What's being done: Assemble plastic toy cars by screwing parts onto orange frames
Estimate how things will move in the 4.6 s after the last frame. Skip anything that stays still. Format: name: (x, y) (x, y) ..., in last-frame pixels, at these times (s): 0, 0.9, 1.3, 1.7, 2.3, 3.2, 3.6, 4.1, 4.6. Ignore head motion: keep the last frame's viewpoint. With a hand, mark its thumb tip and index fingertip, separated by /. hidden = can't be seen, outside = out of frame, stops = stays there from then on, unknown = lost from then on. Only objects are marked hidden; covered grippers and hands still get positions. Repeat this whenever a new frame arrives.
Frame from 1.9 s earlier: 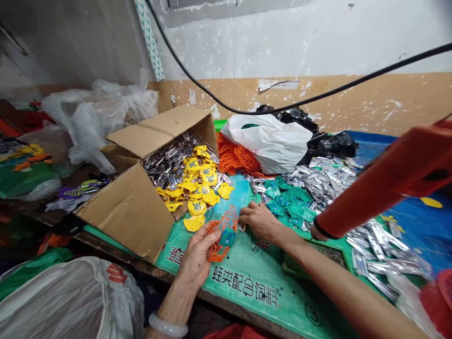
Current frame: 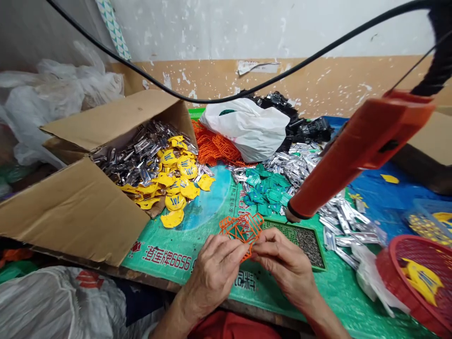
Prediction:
orange plastic toy car frame: (242, 232) (251, 244) (254, 243) (254, 244) (250, 249) (245, 249) (245, 250) (245, 251) (241, 254)
left hand: (236, 258)/(252, 247) (242, 268)/(258, 261) (246, 268)/(260, 261) (245, 267)/(258, 264) (235, 263)/(238, 263) (229, 263)/(240, 270) (231, 264)/(239, 272) (238, 263)/(239, 276) (243, 273)/(247, 278)
right hand: (256, 257)/(250, 255) (267, 271)/(263, 264) (267, 271)/(262, 264) (265, 266)/(257, 259) (268, 267)/(263, 264) (265, 264)/(256, 264) (261, 268)/(255, 270) (260, 268)/(254, 268) (250, 270)/(248, 274)

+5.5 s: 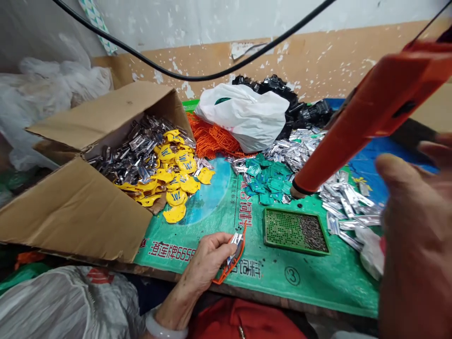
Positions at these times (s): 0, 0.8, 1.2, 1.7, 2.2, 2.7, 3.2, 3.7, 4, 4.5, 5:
orange plastic toy car frame: (234, 258) (237, 258) (239, 257) (240, 258) (247, 254) (248, 258) (248, 258) (249, 257) (249, 258) (247, 259) (249, 252)
silver toy car side panel: (235, 244) (240, 243) (243, 244) (244, 243) (250, 245) stops
red-orange electric screwdriver: (367, 118) (365, 173) (367, 176) (361, 178) (393, 173) (368, 188) (351, 183) (350, 183) (349, 191) (362, 198) (420, 182)
left hand: (239, 246)/(242, 251) (247, 242)/(246, 245) (249, 242)/(248, 246) (248, 242)/(248, 247) (254, 243)/(254, 249) (256, 243)/(253, 246) (256, 245)/(255, 246) (257, 242)/(254, 245) (258, 245)/(256, 245) (258, 246)/(256, 243) (254, 242)/(254, 242)
right hand: (370, 153)/(432, 112) (303, 189)/(311, 193) (303, 191)/(310, 197) (300, 192)/(310, 194) (309, 190)/(320, 193) (301, 205)/(316, 166) (287, 207)/(298, 172) (281, 209)/(294, 173) (274, 216)/(286, 188) (272, 221)/(283, 196) (320, 202)/(336, 196)

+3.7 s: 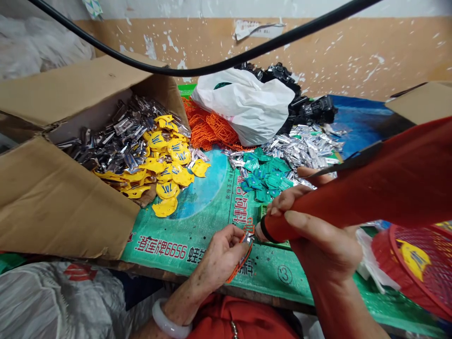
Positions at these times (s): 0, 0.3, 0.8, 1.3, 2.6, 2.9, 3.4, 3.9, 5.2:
orange plastic toy car frame: (242, 256) (242, 257) (241, 258) (242, 250) (247, 245) (245, 251) (244, 246) (242, 246) (245, 240)
silver toy car side panel: (246, 243) (247, 242) (245, 241) (244, 242) (246, 244) (246, 242) (248, 236) (249, 234) (252, 231)
red-orange electric screwdriver: (374, 186) (373, 196) (391, 206) (443, 189) (402, 190) outside (400, 221) (380, 211) (400, 228)
left hand: (252, 241)/(249, 244) (253, 244)/(250, 243) (252, 245)/(251, 241) (248, 241)/(248, 240) (251, 242)/(248, 240) (251, 243)/(251, 238) (251, 237)/(254, 240) (252, 235)/(254, 233) (252, 232)/(250, 238)
right hand: (285, 211)/(302, 171) (276, 219)/(292, 188) (274, 224)/(288, 197) (324, 204)/(341, 198) (312, 202)/(324, 204) (338, 201)/(359, 191) (330, 232)/(352, 175) (294, 232)/(312, 182) (275, 231)/(298, 204)

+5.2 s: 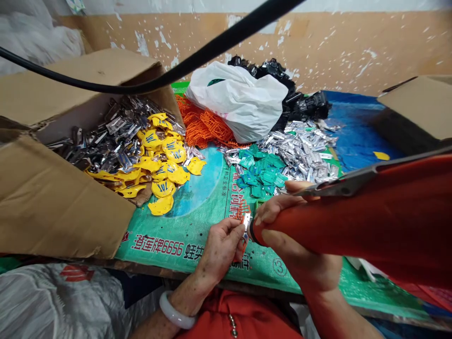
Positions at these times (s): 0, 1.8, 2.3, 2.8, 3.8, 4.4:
orange plastic toy car frame: (240, 235) (200, 219) (212, 214) (225, 213) (189, 211) (180, 211)
silver toy car side panel: (246, 226) hidden hidden (211, 222) hidden hidden
red-orange electric screwdriver: (378, 215) (348, 188) (356, 176) (316, 168) stops
left hand: (247, 227)/(245, 233) (212, 215)/(207, 218) (218, 221)/(208, 226) (210, 218)/(214, 216) (184, 216)/(183, 220) (175, 216)/(179, 215)
right hand: (266, 224)/(287, 196) (302, 188)/(333, 170) (303, 183)/(317, 181) unknown

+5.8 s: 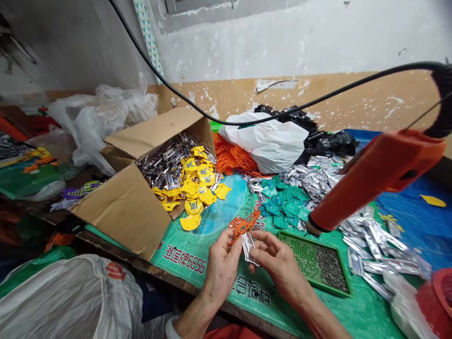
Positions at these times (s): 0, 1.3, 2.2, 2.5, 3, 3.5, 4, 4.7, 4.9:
orange plastic toy car frame: (244, 225) (251, 241) (254, 249) (256, 250) (255, 254) (254, 257) (259, 257) (256, 260) (257, 260)
silver toy car side panel: (249, 248) (254, 251) (261, 270) (263, 270) (258, 279) (257, 282) (261, 284) (256, 284) hidden
left hand: (245, 236)/(248, 234) (254, 256)/(260, 251) (251, 275)/(263, 266) (254, 273)/(263, 266) (251, 278)/(259, 273) (252, 283)/(260, 277) (256, 284)/(264, 277) stops
right hand: (250, 249)/(248, 239) (265, 256)/(260, 243) (272, 273)/(270, 268) (271, 272)/(272, 269) (270, 280)/(271, 276) (270, 289)/(269, 282) (274, 290)/(272, 284) (273, 288)/(270, 283) (273, 285)/(270, 278)

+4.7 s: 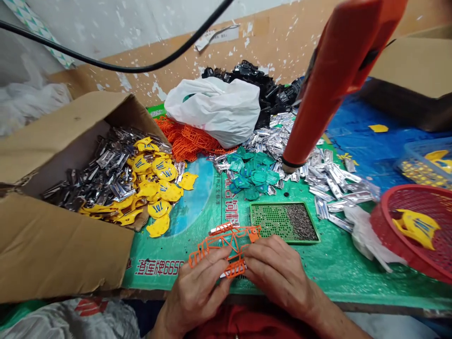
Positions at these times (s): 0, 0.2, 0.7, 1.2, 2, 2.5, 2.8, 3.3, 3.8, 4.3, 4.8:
orange plastic toy car frame: (226, 248) (226, 248) (231, 244) (232, 243) (230, 238) (218, 256) (228, 254) (230, 251) (232, 248) stops
silver toy car side panel: (221, 228) (224, 228) (230, 223) (231, 223) (227, 222) hidden hidden hidden hidden hidden hidden
silver toy car side panel: (228, 274) hidden hidden hidden hidden hidden (226, 251) (228, 250) stops
red-orange electric screwdriver: (338, 75) (338, 75) (338, 75) (338, 75) (338, 75) (338, 75) (338, 75) (335, 56) (359, 158) (354, 169) (349, 170)
left hand: (226, 275)/(234, 266) (228, 273)/(235, 267) (223, 271)/(227, 266) (217, 273)/(225, 272) (219, 263)/(232, 254) (224, 271)/(228, 283) (227, 259)/(232, 264) (229, 256)/(234, 257) (231, 251)/(235, 258) stops
right hand: (246, 270)/(241, 267) (245, 267)/(241, 262) (250, 264)/(243, 263) (247, 263)/(241, 263) (242, 257)/(237, 259) (221, 270)/(230, 270) (259, 229)/(256, 209) (275, 134)/(285, 116) (278, 196)/(289, 198) (278, 201)/(288, 196) (278, 201)/(289, 197)

